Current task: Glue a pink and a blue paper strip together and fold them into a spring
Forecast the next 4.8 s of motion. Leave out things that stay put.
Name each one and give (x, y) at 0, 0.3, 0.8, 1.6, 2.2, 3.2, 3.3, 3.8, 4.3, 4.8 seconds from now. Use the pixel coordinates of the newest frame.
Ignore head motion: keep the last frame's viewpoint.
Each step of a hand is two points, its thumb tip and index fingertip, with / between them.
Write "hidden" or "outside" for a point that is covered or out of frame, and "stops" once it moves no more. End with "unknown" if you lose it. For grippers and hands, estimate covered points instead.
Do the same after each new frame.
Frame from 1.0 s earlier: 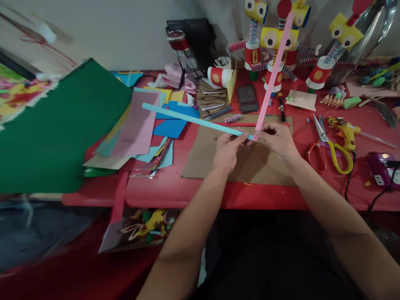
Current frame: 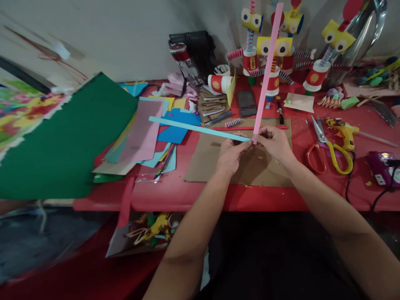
pink paper strip: (267, 75) (269, 76) (267, 81) (262, 67) (257, 82) (254, 71) (255, 74) (241, 71) (206, 55) (208, 87)
light blue paper strip: (200, 129) (202, 130) (204, 132) (206, 132) (205, 134) (187, 145) (179, 147) (293, 205) (321, 121) (318, 98)
left hand: (254, 143)/(245, 138) (254, 143)/(245, 138) (253, 142)/(244, 139) (256, 137)/(250, 135) (257, 135)/(250, 134) (255, 136)/(249, 131) (255, 137)/(249, 132) (256, 139)/(251, 136) (254, 135)/(249, 134) (257, 137)/(253, 136)

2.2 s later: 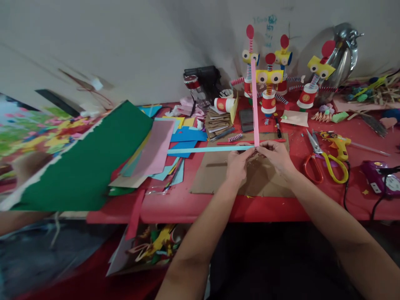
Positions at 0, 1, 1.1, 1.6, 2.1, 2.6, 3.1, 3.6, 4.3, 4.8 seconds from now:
pink paper strip: (255, 104) (253, 96) (253, 98) (242, 96) (213, 86) (215, 110) (211, 120) (207, 142) (214, 150) (210, 148)
light blue paper strip: (211, 149) (195, 159) (188, 161) (293, 214) (312, 135) (308, 116) (293, 106) (267, 101) (255, 98) (262, 91)

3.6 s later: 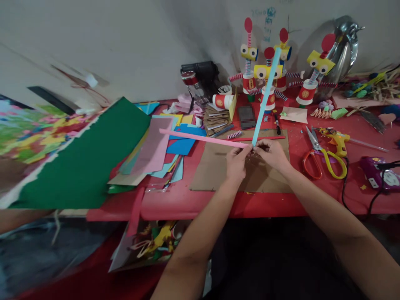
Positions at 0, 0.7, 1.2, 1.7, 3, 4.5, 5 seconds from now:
pink paper strip: (206, 139) (214, 147) (209, 145) (203, 150) (297, 199) (317, 123) (287, 113)
light blue paper strip: (266, 97) (253, 94) (261, 86) (255, 87) (244, 94) (231, 99) (220, 111)
right hand: (253, 148)/(254, 149) (252, 143)/(256, 144) (254, 143)/(255, 145) (255, 141)/(256, 144) (253, 148)/(254, 148) (255, 142)/(255, 144) (260, 133)/(263, 139)

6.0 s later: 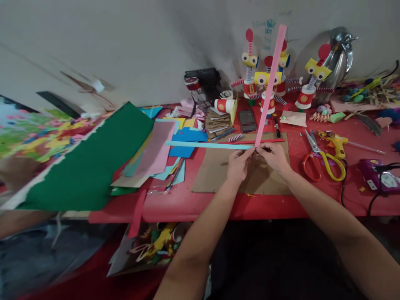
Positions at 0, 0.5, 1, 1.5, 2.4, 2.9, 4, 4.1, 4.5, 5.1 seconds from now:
pink paper strip: (271, 87) (248, 93) (261, 96) (250, 98) (231, 98) (235, 110) (223, 120) (222, 121) (218, 122) (212, 133)
light blue paper strip: (210, 146) (219, 147) (214, 148) (195, 168) (313, 150) (309, 139) (292, 119) (293, 119) (290, 107) (277, 102)
right hand: (255, 149)/(254, 153) (255, 145)/(256, 144) (255, 146)/(258, 148) (254, 148)/(257, 148) (250, 152)/(252, 150) (254, 146)/(255, 148) (255, 143)/(257, 143) (255, 143)/(256, 144) (254, 147)/(254, 151) (257, 143)/(259, 147)

